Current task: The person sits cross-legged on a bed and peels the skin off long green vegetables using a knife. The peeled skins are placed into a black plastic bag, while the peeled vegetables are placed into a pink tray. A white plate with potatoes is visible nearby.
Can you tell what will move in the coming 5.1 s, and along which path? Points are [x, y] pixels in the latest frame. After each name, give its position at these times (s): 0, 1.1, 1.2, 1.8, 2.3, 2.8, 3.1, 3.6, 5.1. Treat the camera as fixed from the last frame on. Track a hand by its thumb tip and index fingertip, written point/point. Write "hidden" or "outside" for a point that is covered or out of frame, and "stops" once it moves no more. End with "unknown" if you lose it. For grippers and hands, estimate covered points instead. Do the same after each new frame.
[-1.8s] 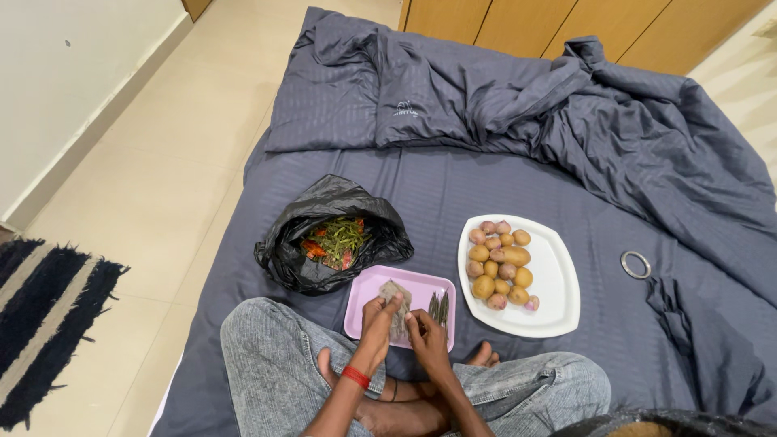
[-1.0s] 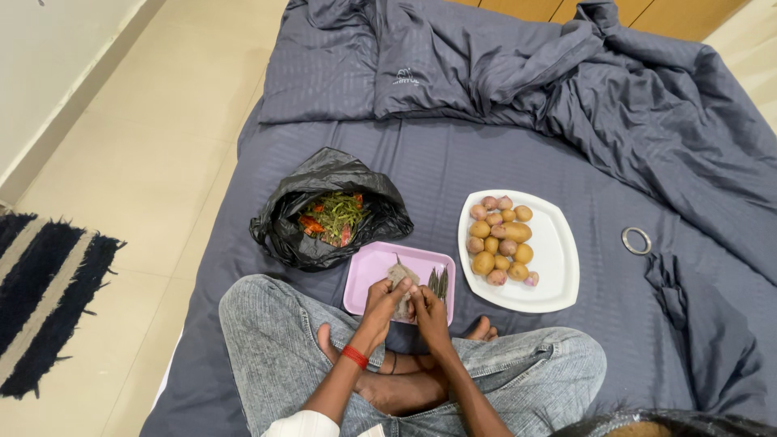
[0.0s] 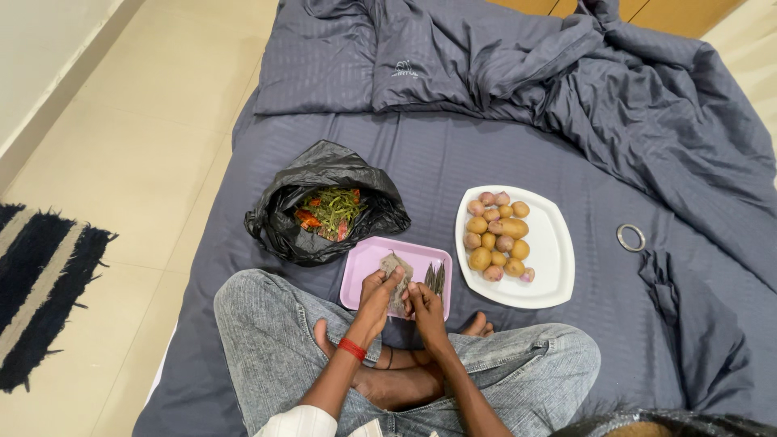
gray wiping cloth: [396, 274] [394, 275] [398, 276] [388, 272] [403, 281] [402, 278] [401, 279] [413, 289] [411, 307]
dark green chili: [398, 265] [404, 283] [406, 284] [401, 287] [404, 266] [405, 263] [404, 263] [425, 276] [438, 274]
left hand: [399, 270]/[403, 280] [398, 270]/[403, 272] [402, 272]/[407, 275] [383, 258]/[389, 258] [407, 279]/[413, 281] [408, 275]/[411, 284] [407, 275]/[409, 285] [417, 289]/[416, 289] [418, 301]/[409, 311]
right hand: [413, 285]/[404, 301] [405, 291]/[407, 296] [406, 291]/[408, 293] [404, 294]/[404, 298] [413, 289]/[408, 295] [412, 290]/[405, 294] [411, 290]/[405, 297] [434, 280]/[425, 278] [453, 269]/[445, 267]

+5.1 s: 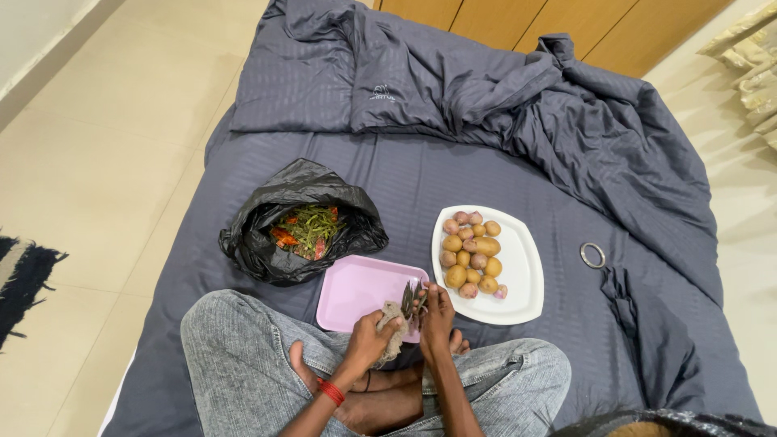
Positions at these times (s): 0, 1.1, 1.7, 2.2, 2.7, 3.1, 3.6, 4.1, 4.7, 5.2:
gray wiping cloth: [392, 325] [367, 302] [366, 302] [363, 296] [368, 292] [355, 284] [341, 283] stops
left hand: [399, 319]/[390, 329] [372, 295]/[367, 303] [370, 295]/[365, 302] [368, 291]/[363, 300] [374, 280]/[372, 290] [355, 276]/[361, 274] [339, 278]/[346, 275] [338, 279]/[345, 275] [339, 279]/[347, 276] [343, 284]/[349, 278]
right hand: [433, 286]/[424, 285] [412, 292]/[419, 284] [398, 307]/[407, 291] [406, 302]/[411, 290] [389, 286]/[383, 285] [369, 270]/[370, 268] [325, 232]/[310, 224] [328, 232]/[317, 224] [335, 232]/[330, 224] [354, 244]/[352, 241]

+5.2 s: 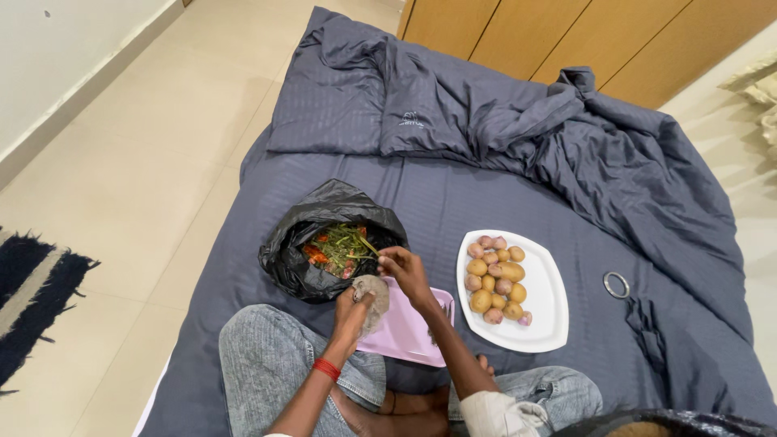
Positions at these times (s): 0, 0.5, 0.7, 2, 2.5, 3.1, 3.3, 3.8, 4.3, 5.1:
gray wiping cloth: [371, 297] [394, 301] [401, 310] [409, 323] [408, 321] [405, 318] [410, 322] [415, 317] stops
light green chili: [368, 245] [415, 293] [407, 295] [405, 292] [402, 290] [399, 293] [406, 292] [412, 291] [405, 292] [404, 292]
left hand: [371, 297]/[376, 291] [390, 306]/[394, 298] [404, 313]/[405, 306] [410, 317]/[414, 312] [408, 317]/[412, 314] [406, 311]/[410, 310] [411, 317]/[415, 316] [418, 317]/[420, 311] [412, 313]/[417, 312] [412, 311]/[416, 308]
right hand: [382, 259]/[380, 256] [423, 310]/[419, 306] [418, 316]/[416, 311] [415, 320]/[426, 309] [414, 321]/[426, 312] [411, 324]/[425, 316] [416, 321]/[428, 313] [421, 319]/[429, 310] [418, 321]/[430, 315] [416, 323]/[424, 318]

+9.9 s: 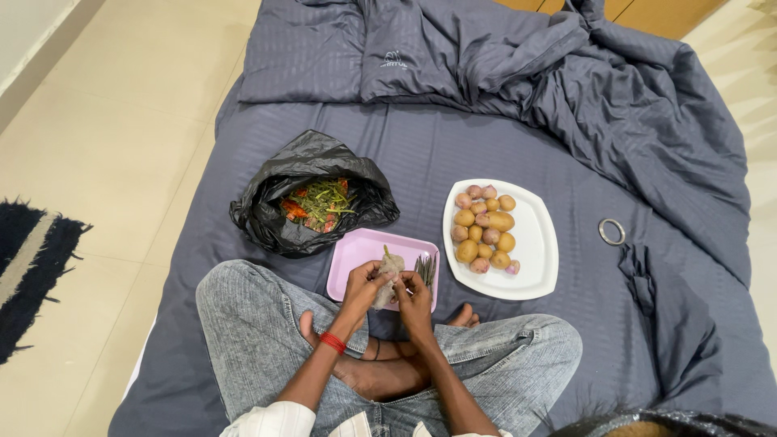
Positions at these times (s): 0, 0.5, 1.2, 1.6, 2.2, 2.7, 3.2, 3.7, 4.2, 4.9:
light green chili: [387, 256] [388, 257] [384, 275] [384, 259] [384, 276] [382, 276] [383, 277] [384, 278] [386, 276] [392, 277]

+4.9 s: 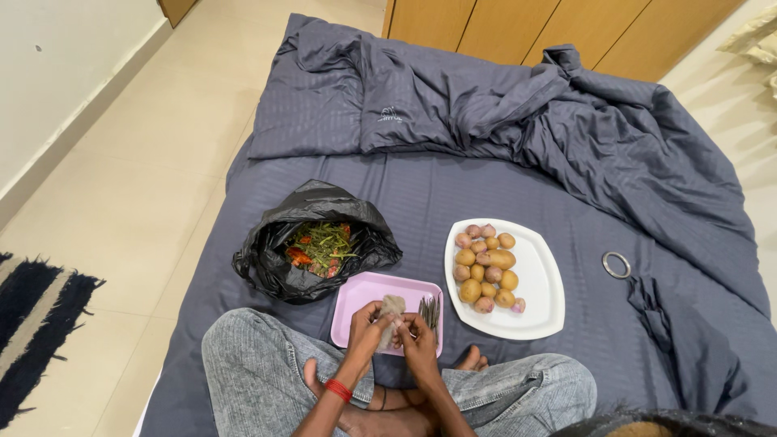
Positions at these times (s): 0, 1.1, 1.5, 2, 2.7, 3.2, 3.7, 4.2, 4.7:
light green chili: [396, 316] [390, 316] [389, 317] [387, 318] [393, 320] [392, 322] [386, 315] [380, 305] [378, 299]
left hand: [391, 316]/[395, 313] [387, 310]/[391, 306] [383, 310]/[387, 305] [381, 312]/[386, 308] [389, 316]/[392, 313] [387, 317]/[392, 314] [383, 308]/[389, 305] [381, 303]/[385, 303] [383, 314]/[386, 311]

